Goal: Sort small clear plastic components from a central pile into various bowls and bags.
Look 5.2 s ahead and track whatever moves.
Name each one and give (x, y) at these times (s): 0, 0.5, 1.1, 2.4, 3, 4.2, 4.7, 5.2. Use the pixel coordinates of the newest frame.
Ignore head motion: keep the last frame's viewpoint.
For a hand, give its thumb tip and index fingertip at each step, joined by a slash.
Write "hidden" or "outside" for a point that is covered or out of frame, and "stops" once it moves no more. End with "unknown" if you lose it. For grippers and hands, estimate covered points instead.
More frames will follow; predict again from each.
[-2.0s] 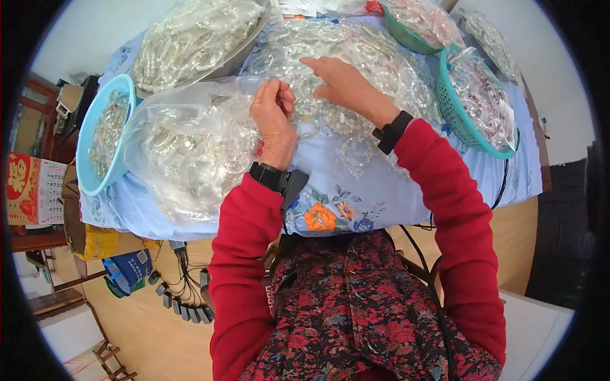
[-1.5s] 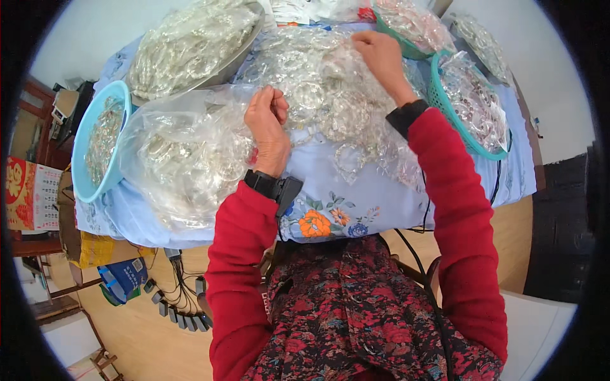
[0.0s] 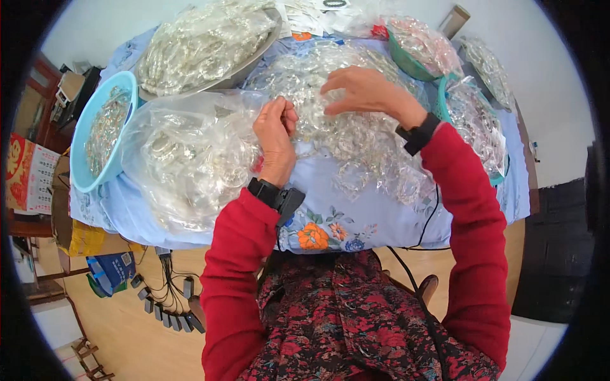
bagged silver bracelet: hidden hidden (313, 85) (345, 103) (364, 132) (480, 127) (537, 113) hidden
left hand: (279, 99)/(288, 108) (284, 101)/(293, 111) (283, 101)/(292, 109) (320, 111)/(326, 106) (353, 120)/(355, 117) (469, 128)/(464, 127) (522, 108)/(520, 115) (385, 103)/(385, 97)
right hand: (328, 109)/(321, 87) (266, 93)/(258, 79) (324, 78)/(322, 73) (366, 105)/(363, 89) (386, 132)/(378, 129) (404, 150)/(394, 148) stops

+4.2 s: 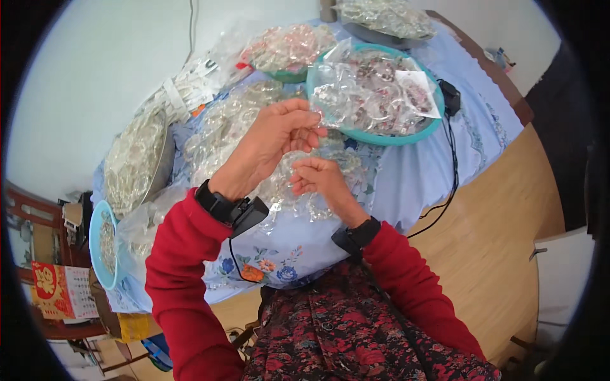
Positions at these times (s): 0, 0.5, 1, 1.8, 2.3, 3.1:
bagged silver bracelet: (334, 103) (402, 20) hidden hidden hidden hidden
bagged silver bracelet: hidden hidden hidden hidden (233, 191) (256, 204)
left hand: (314, 117)/(314, 119) (377, 33)/(383, 42) (240, 150)/(244, 141) (239, 197)/(232, 180) (229, 191)/(226, 185) (222, 193)/(224, 188)
right hand: (300, 168)/(293, 171) (302, 172)/(296, 173) (300, 169)/(294, 169) (302, 168)/(297, 168) (302, 167)/(296, 165) (278, 215)/(266, 202)

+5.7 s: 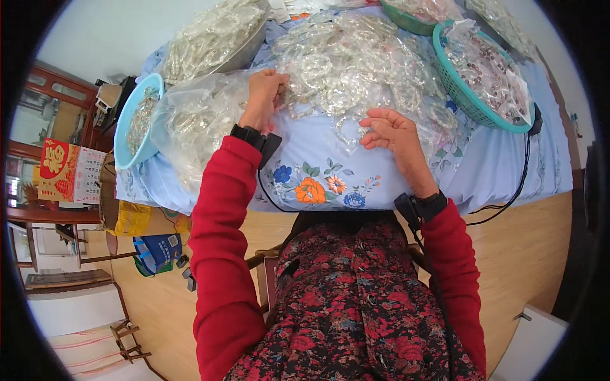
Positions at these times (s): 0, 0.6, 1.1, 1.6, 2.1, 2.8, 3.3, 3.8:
bagged bracelet with pink beads: (284, 88) (261, 62) (346, 100) (373, 105) outside hidden hidden hidden
left hand: (287, 77)/(286, 75) (259, 68)/(258, 66) (323, 84)/(330, 87) (343, 87)/(351, 95) (344, 88)/(353, 94) (348, 90)/(358, 94) unknown
right hand: (374, 121)/(368, 116) (373, 121)/(366, 116) (372, 117)/(364, 114) (394, 114)/(387, 119) (422, 1)/(415, 6) (407, 28)/(410, 28) (400, 63)/(406, 40) (395, 50)/(403, 51)

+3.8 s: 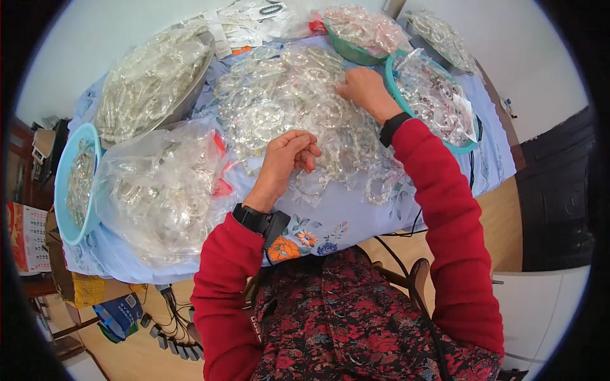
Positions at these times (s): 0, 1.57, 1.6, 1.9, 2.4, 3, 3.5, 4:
bagged clear bead bracelet: (335, 90) (304, 129) (304, 129) (305, 132) (353, 47) hidden hidden hidden
left hand: (305, 136)/(314, 139) (291, 126)/(298, 113) (290, 125)/(298, 115) (287, 124)/(293, 126) (284, 120)/(298, 125) (287, 123)/(301, 128) stops
right hand: (344, 85)/(351, 85) (327, 118)/(322, 120) (327, 118)/(322, 120) (322, 128)/(321, 133) (376, 50)/(369, 55) (324, 62)/(322, 60) (326, 76)/(312, 70) (320, 84)/(308, 76)

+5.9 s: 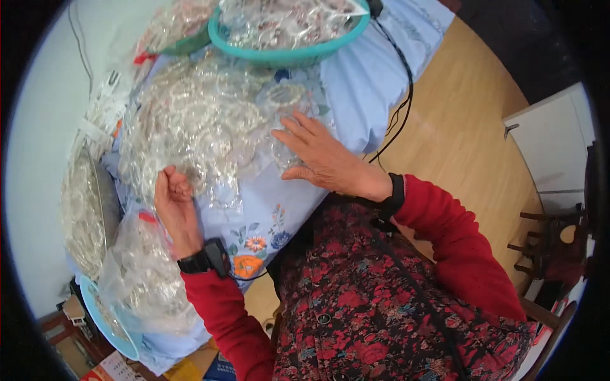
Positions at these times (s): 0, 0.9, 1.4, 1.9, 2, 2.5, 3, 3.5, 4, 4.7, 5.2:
bagged silver bracelet: (289, 154) (310, 157) hidden hidden hidden hidden hidden hidden hidden hidden hidden
bagged bracelet with purple beads: hidden hidden hidden hidden hidden (288, 107) (292, 114) (295, 118) (304, 115) (305, 115) (306, 109)
left hand: (159, 176)/(170, 168) (162, 172)/(175, 165) (168, 169)/(180, 162) (169, 168)/(181, 160) (170, 168)/(181, 161) (169, 171)/(181, 165) (202, 168)/(198, 155) (241, 188)/(243, 160) (179, 179)/(174, 157) (235, 166)/(223, 149) (235, 175)/(213, 152)
right hand: (289, 172)/(276, 133) (307, 145)/(298, 128) (206, 110)/(203, 98) (276, 104)/(255, 79) (273, 98)/(252, 74) (182, 140)/(167, 123) (280, 104)/(274, 88) (268, 91)/(266, 73) (315, 113)/(301, 100) (322, 123)/(301, 100) (328, 110)/(307, 88)

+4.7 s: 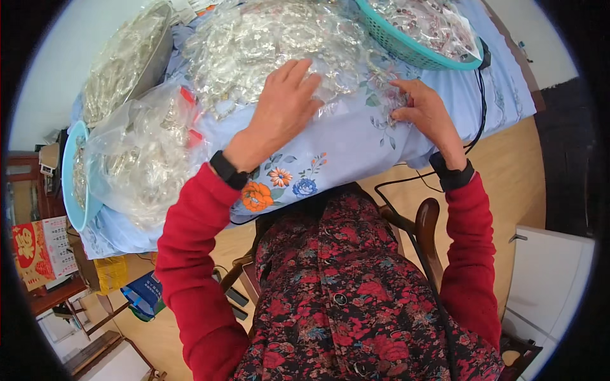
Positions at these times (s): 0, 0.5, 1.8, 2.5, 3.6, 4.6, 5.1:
bagged bracelet with pink beads: hidden hidden (301, 89) (303, 91) (327, 50) outside hidden
left hand: (309, 97)/(311, 75) (300, 106)/(295, 74) (216, 75)/(207, 57) (265, 87)/(264, 69) (275, 50)/(267, 40) (282, 61)/(293, 61) (281, 61)/(290, 59)
right hand: (399, 114)/(394, 85) (409, 108)/(404, 79) (338, 66)/(336, 46) (325, 104)/(334, 92) (342, 50)/(343, 45) outside (321, 76)/(328, 37)

